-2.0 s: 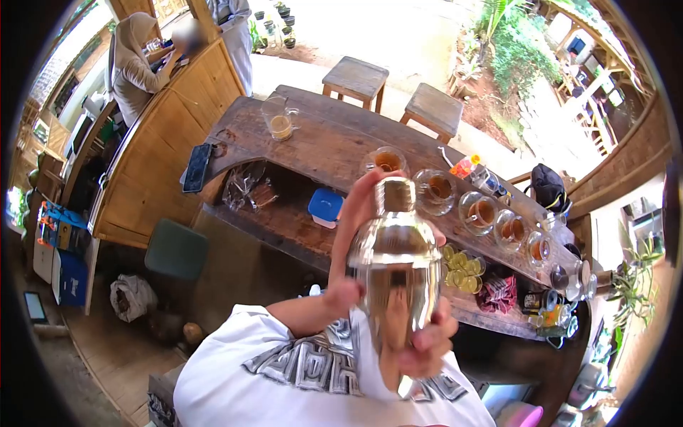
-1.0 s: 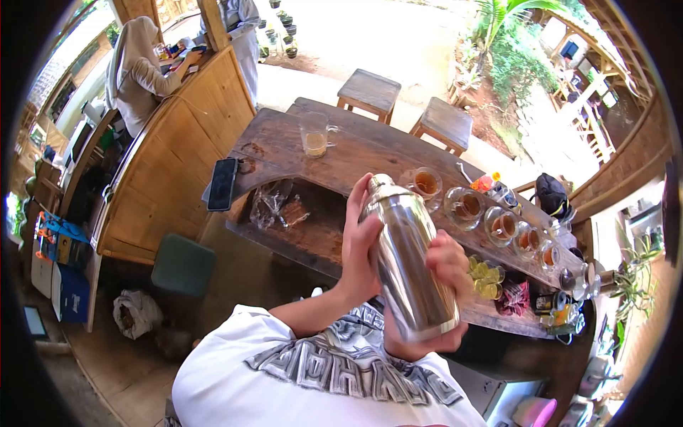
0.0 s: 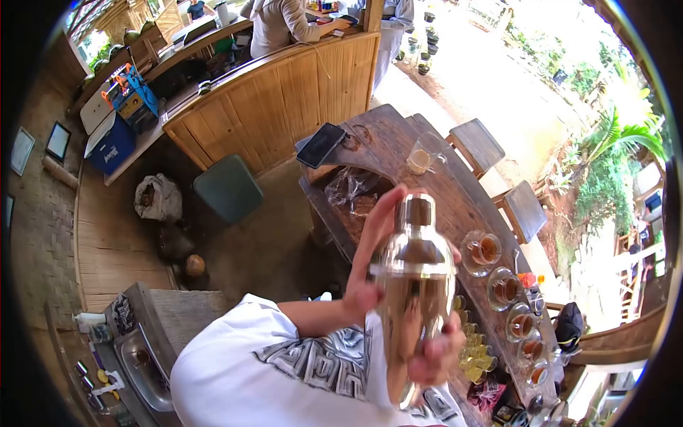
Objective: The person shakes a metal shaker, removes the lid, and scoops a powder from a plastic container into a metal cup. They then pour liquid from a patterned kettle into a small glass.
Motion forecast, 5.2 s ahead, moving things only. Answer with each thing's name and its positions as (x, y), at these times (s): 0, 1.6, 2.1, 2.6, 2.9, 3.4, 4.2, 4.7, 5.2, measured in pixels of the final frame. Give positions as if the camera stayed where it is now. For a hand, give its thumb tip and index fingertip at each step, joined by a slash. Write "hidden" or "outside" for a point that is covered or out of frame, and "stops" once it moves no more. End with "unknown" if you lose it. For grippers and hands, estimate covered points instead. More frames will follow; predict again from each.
steel shaker cup: (414, 326) (486, 344) (470, 361) (458, 371) (449, 357) (458, 311) (463, 281) (479, 344) (501, 368)
domed steel shaker lid: (414, 237) (487, 285) (496, 288) (480, 293) (472, 273) (463, 230) (476, 213) (505, 269) (524, 298)
left hand: (376, 276)/(394, 185) (466, 294)/(453, 245) (477, 326)/(491, 252) (450, 343)/(483, 243) (443, 294)/(468, 222) (442, 249)/(446, 207) (448, 223)/(453, 197) (462, 286)/(495, 217) (485, 336)/(518, 262)
right hand: (407, 308)/(422, 290) (509, 366)/(520, 344) (476, 330)/(480, 329) (432, 400)/(433, 386) (441, 400)/(452, 373) (442, 322)/(482, 306) (472, 290)/(489, 286) (497, 344)/(505, 311) (500, 378)/(519, 354)

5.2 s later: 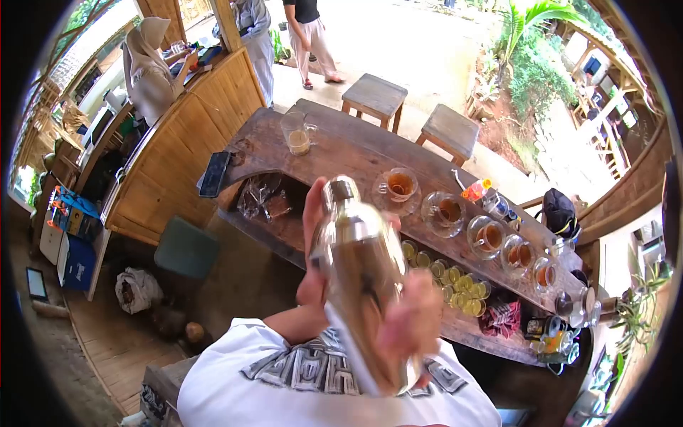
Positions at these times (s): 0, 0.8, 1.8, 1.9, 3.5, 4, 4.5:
steel shaker cup: (368, 310) (439, 281) (363, 305) (359, 265) (232, 284) (244, 253) (296, 250)
domed steel shaker lid: (348, 216) (409, 204) (354, 214) (324, 191) (246, 202) (239, 178) (287, 180)
left hand: (301, 277)/(324, 182) (378, 235)/(373, 184) (302, 270)/(337, 179) (312, 224)/(319, 178) (212, 212)/(250, 162) (221, 214)/(248, 164) (246, 202)/(277, 163)
right hand: (389, 321)/(396, 284) (486, 310)/(462, 285) (375, 276)/(387, 260) (378, 314)/(376, 281) (266, 312)/(274, 298) (253, 249)/(258, 231) (283, 252)/(300, 250)

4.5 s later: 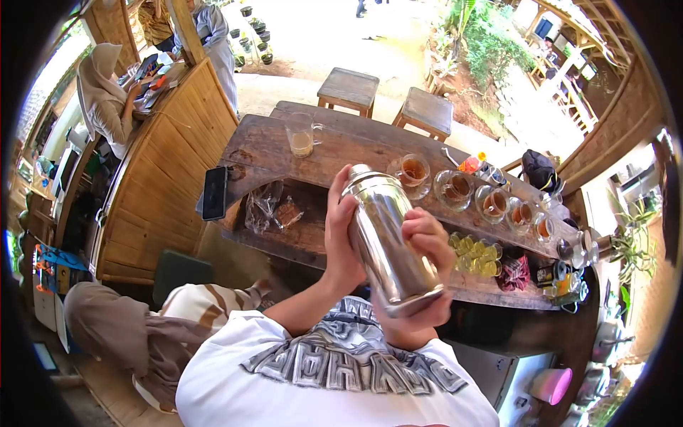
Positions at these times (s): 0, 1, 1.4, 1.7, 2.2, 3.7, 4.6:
steel shaker cup: (393, 248) (376, 252) (355, 266) (339, 266) (324, 251) (309, 250) (310, 265)
domed steel shaker lid: (366, 179) (350, 204) (331, 236) (333, 248) (322, 239) (324, 221) (319, 232)
left hand: (334, 209)/(339, 164) (327, 220)/(337, 196) (354, 258)/(319, 217) (354, 269)/(305, 231) (338, 254)/(311, 229) (322, 261)/(302, 237) (331, 277)/(309, 251)
right hand: (375, 253)/(391, 247) (423, 273)/(387, 232) (361, 289)/(358, 238) (337, 286)/(339, 241) (323, 266)/(327, 226) (306, 238)/(316, 212) (329, 260)/(339, 234)

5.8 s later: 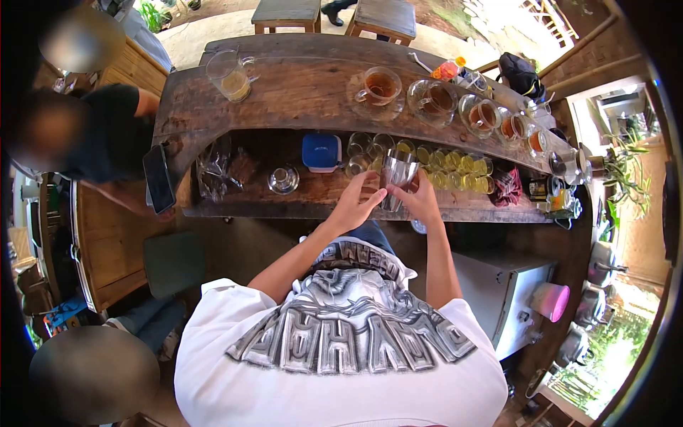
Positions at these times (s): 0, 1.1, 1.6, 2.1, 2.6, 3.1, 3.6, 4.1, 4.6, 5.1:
steel shaker cup: (398, 180) (392, 169) (392, 166) (393, 163) (393, 164) (382, 178) (322, 200) (293, 189) (266, 181) (266, 181)
left hand: (382, 192)/(375, 172) (381, 189)/(374, 172) (381, 190)/(373, 172) (381, 190)/(376, 169) (380, 191)/(373, 169) (366, 212)/(354, 178) (328, 226)/(313, 189) (299, 212)/(279, 182) (282, 211)/(257, 197) (323, 191)/(296, 169)
right hand: (389, 188)/(401, 170) (387, 169)/(399, 168) (389, 165)/(396, 164) (391, 156)/(396, 166) (394, 154)/(400, 168) (372, 194)/(390, 165) (319, 221)/(330, 183) (288, 209)/(297, 172) (288, 196)/(291, 164) (320, 173)/(314, 136)

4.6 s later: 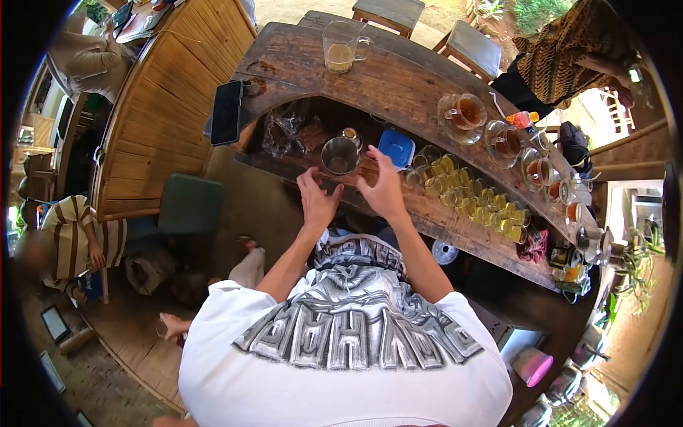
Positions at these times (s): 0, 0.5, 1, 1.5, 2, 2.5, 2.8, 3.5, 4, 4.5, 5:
small plastic container of orange powder: (393, 161) (389, 163) (380, 177) (367, 210) (348, 205) (341, 208) (340, 208) (333, 211) (330, 209) stops
blue plastic lid: (396, 147) (393, 149) (381, 166) (367, 205) (374, 183) (371, 186) stops
small metal spoon: hidden hidden hidden hidden (354, 211) (345, 213) (345, 212) (329, 209) (335, 203) (328, 203) (325, 204)
left hand: (341, 190)/(322, 167) (384, 186)/(368, 157) (383, 193)/(368, 165) (375, 226)/(356, 191) (359, 227)/(335, 194) (350, 227)/(325, 198) (344, 222)/(322, 197) (339, 220)/(311, 199) stops
right hand: (357, 177)/(371, 149) (392, 168)/(401, 132) (374, 185)/(379, 148) (370, 222)/(365, 195) (379, 187)/(380, 179) (377, 185)/(377, 176) (360, 217)/(367, 209) (339, 212)/(338, 206) (344, 205)/(344, 199) stops

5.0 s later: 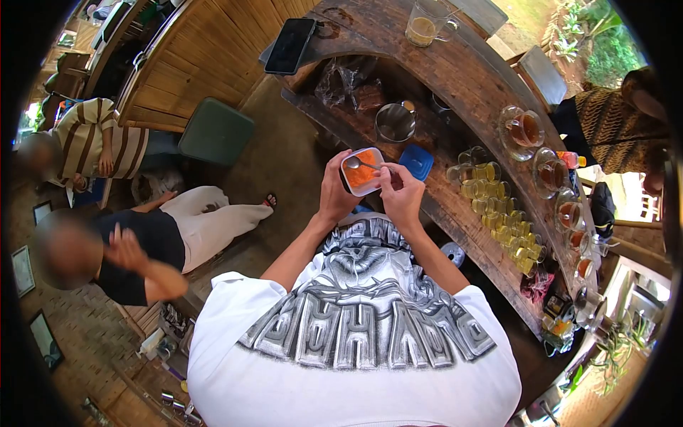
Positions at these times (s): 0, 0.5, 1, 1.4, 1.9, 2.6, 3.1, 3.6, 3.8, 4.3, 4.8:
small plastic container of orange powder: (363, 172) (361, 167) (364, 165) (364, 165) (376, 178) (372, 180) (395, 185) (420, 172) (424, 169) (429, 162) (441, 154)
blue plastic lid: (416, 162) (416, 162) (416, 162) (416, 162) (416, 162) (413, 162) (408, 185) (426, 167) (430, 165) (439, 156) (451, 146)
small metal spoon: (366, 165) (379, 163) (428, 124) (413, 132) (388, 175) (378, 184) hidden hidden hidden hidden hidden
left hand: (372, 185)/(348, 152) (372, 181)/(347, 150) (375, 179)/(348, 148) (375, 182)/(351, 150) (377, 194)/(362, 155) (379, 199)/(364, 158) (397, 205)/(394, 159) (416, 190)/(415, 147) (420, 185)/(415, 141) (419, 177)/(411, 158) (431, 187)/(432, 171)
right hand: (384, 169)/(382, 164) (407, 163)/(401, 161) (457, 137)/(452, 132) (424, 151)/(422, 144) (404, 183)/(404, 176) (420, 166)/(421, 160) (417, 192)/(417, 183) (433, 174)/(432, 165) (436, 170)/(436, 162) (444, 162)/(447, 156) (453, 159)/(462, 148)

